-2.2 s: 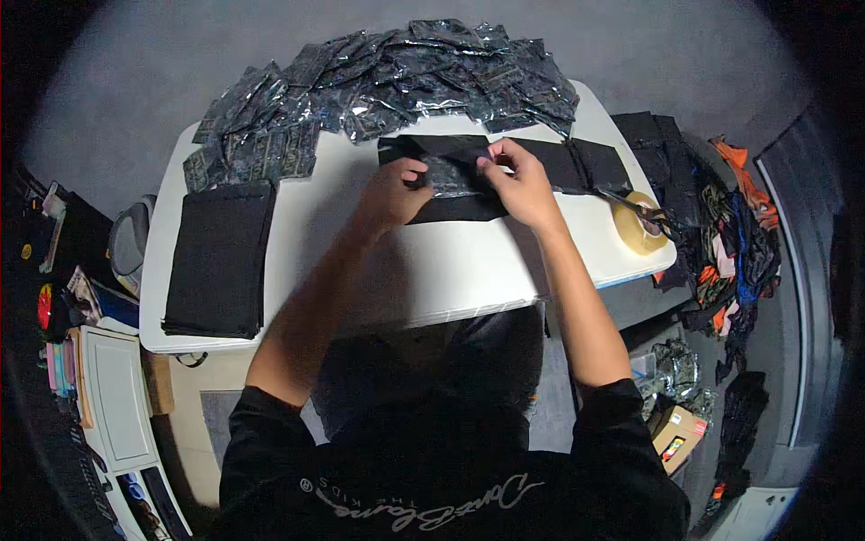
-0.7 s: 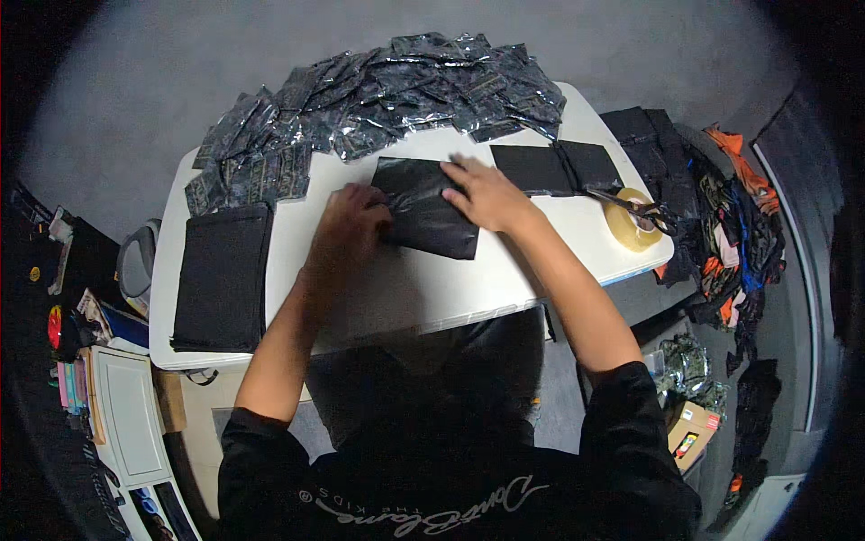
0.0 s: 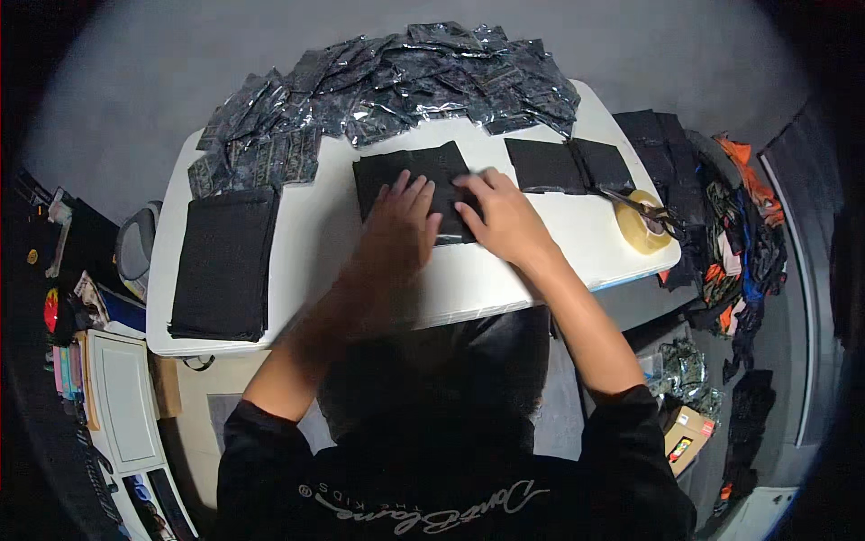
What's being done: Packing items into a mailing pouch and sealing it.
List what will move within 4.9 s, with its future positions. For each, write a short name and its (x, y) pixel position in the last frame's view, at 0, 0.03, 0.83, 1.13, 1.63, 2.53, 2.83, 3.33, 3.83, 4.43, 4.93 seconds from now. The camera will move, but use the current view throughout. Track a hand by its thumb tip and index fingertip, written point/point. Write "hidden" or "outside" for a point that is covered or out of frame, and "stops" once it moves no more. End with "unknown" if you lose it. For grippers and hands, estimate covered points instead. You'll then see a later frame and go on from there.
black plastic mailing pouch: (414, 195) (413, 196) (412, 192) (418, 190) (415, 201) (419, 198) (420, 202) (426, 201) (433, 139) (424, 117) (419, 214)
left hand: (429, 220)/(429, 188) (435, 222)/(431, 187) (431, 231)/(422, 180) (430, 236)/(423, 185) (414, 219)/(409, 176) (418, 225)/(412, 182) (391, 211)/(382, 172) (395, 176)/(379, 143) (389, 133)/(379, 141) (375, 100)/(375, 100) (370, 190)/(363, 188)
right hand: (462, 209)/(465, 187) (457, 204)/(459, 180) (430, 216)/(432, 174) (430, 218)/(437, 177) (433, 213)/(442, 172) (435, 215)/(445, 175) (444, 210)/(449, 166) (453, 168)/(460, 163) (506, 120)/(497, 109) (504, 100)/(498, 98) (468, 176)/(485, 146)

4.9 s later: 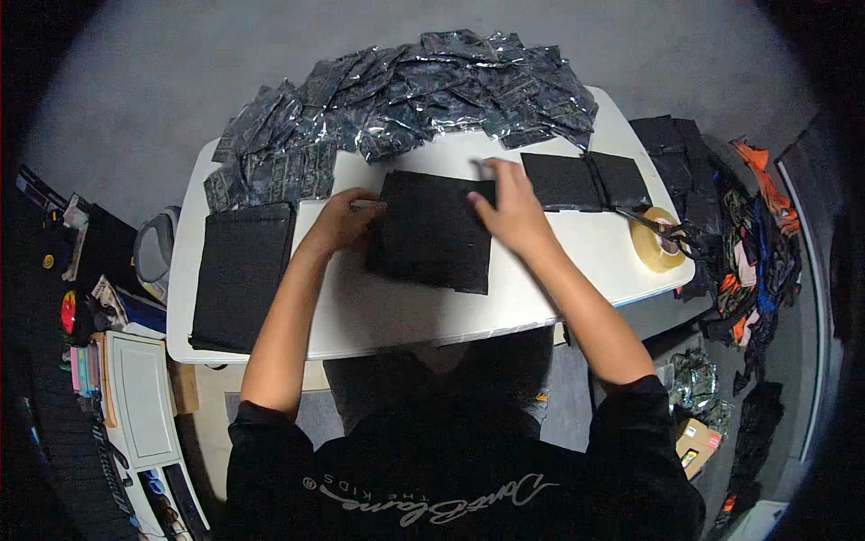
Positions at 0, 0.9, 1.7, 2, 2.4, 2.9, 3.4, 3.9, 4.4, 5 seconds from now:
black plastic mailing pouch: (431, 230) (420, 231) (446, 222) (447, 218) (450, 224) (451, 225) (450, 232) (449, 236) (449, 238) (450, 225)
left hand: (383, 206)/(377, 202) (375, 221)/(360, 213) (399, 202)/(383, 199) (397, 196)/(383, 177) (393, 196)/(380, 189) (397, 199)/(392, 186) (395, 202)/(392, 193) (384, 216)/(396, 206) (392, 231)/(401, 214) (403, 182)/(401, 164)
right hand: (480, 193)/(497, 161) (440, 235)/(443, 199) (438, 189)/(444, 172) (454, 188)/(456, 174) (458, 190)/(461, 174) (455, 198)/(446, 180) (450, 195)/(449, 184) (455, 202)/(445, 200) (460, 212)/(451, 210) (466, 180)/(457, 160)

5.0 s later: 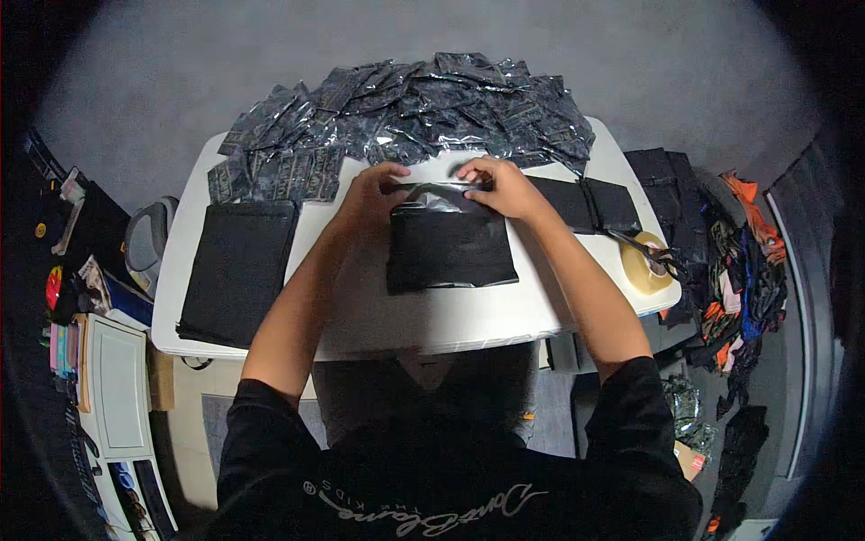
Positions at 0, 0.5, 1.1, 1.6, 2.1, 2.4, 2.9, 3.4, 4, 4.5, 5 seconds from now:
left hand: (408, 193)/(407, 176) (414, 200)/(413, 191) (416, 192)/(407, 191) (433, 208)/(432, 185) (445, 271)/(458, 238) (445, 269)/(452, 224) (451, 267)/(453, 222) (439, 286)/(452, 229) (442, 284)/(454, 225) (435, 266)/(443, 219) (441, 273)/(453, 224)
right hand: (469, 197)/(462, 177) (476, 205)/(472, 192) (488, 197)/(499, 202) (493, 210)/(504, 217) (493, 246)/(507, 212) (504, 265)/(514, 218) (504, 265)/(513, 218) (438, 262)/(452, 213) (442, 279)/(486, 235) (451, 258)/(488, 234) (412, 200)/(396, 190)

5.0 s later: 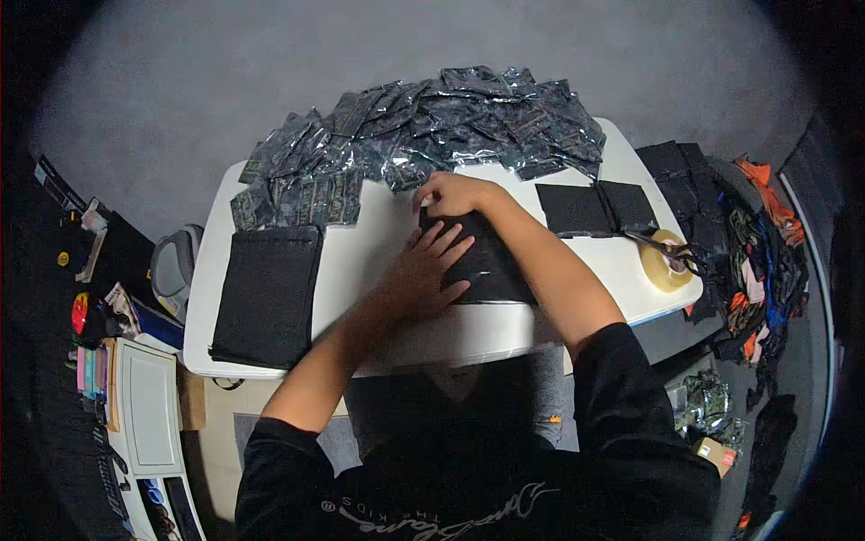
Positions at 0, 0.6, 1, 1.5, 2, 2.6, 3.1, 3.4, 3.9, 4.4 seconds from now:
black plastic mailing pouch: (473, 254) (479, 256) (467, 255) (468, 259) (463, 266) stops
left hand: (463, 286)/(471, 238) (465, 285)/(473, 238) (433, 228)/(424, 201) (424, 227)/(414, 216) (408, 235)/(418, 226) (405, 246)/(415, 238) (408, 252)/(410, 247) (413, 252)/(412, 251) (406, 255)/(414, 249) (418, 263)/(420, 256)
right hand: (431, 217)/(414, 208) (433, 215)/(427, 208) (416, 210)/(412, 199) (464, 230)/(461, 218) (481, 235)/(472, 226) (480, 243)/(470, 238) (484, 248)/(472, 241) (489, 253)/(481, 250) (496, 258)/(477, 252) (494, 254)/(473, 247)

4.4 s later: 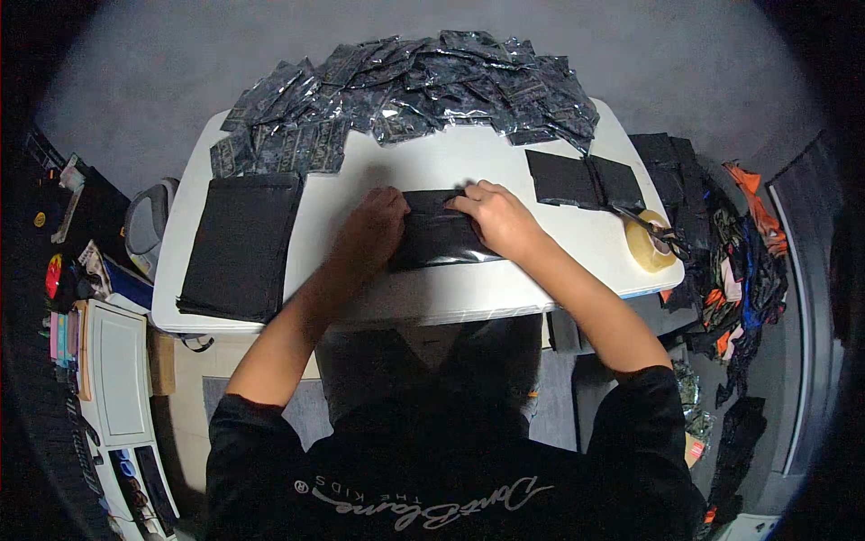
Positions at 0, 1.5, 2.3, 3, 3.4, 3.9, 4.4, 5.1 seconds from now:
strip of clear tape: hidden hidden hidden hidden (421, 263) (418, 206) (422, 205) (446, 211)
left hand: (399, 217)/(402, 211) (431, 237)/(416, 195) (408, 248)/(405, 205) (444, 321)/(441, 311) (443, 278)/(442, 268) (382, 194)/(401, 189) (374, 208)/(409, 207) (401, 207)/(436, 212)
right hand: (478, 214)/(457, 205) (437, 231)/(453, 188) (447, 239)/(443, 196) unknown

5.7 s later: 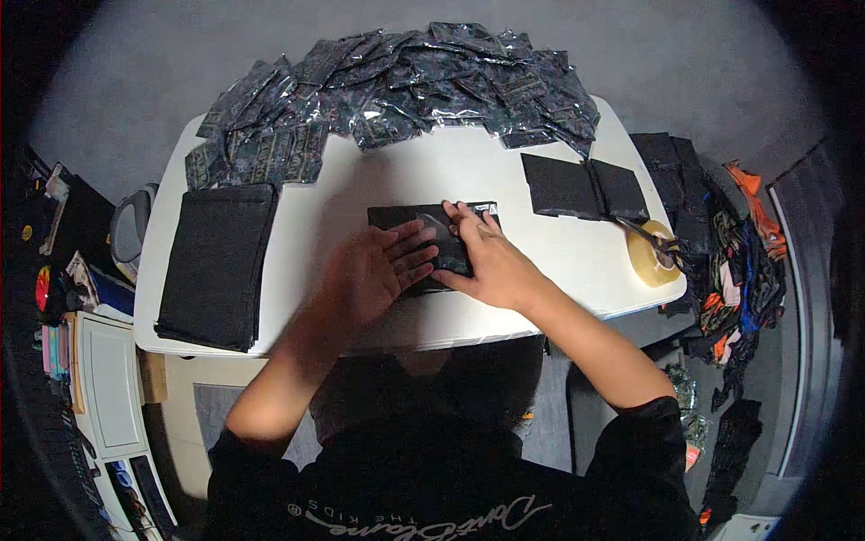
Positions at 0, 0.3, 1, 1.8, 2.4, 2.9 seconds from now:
strip of clear tape: (431, 226) (433, 225) (416, 218) (396, 193) (385, 190) hidden
left hand: (381, 224)/(419, 225) (381, 223)/(420, 222) (349, 223)/(391, 213) (393, 265)/(397, 194) (385, 275)/(388, 202) (387, 276)/(376, 195)
right hand: (441, 276)/(456, 221) (439, 276)/(456, 224) (446, 231)/(453, 217) (446, 246)/(414, 224) (426, 280)/(415, 236) (407, 269)/(414, 215)

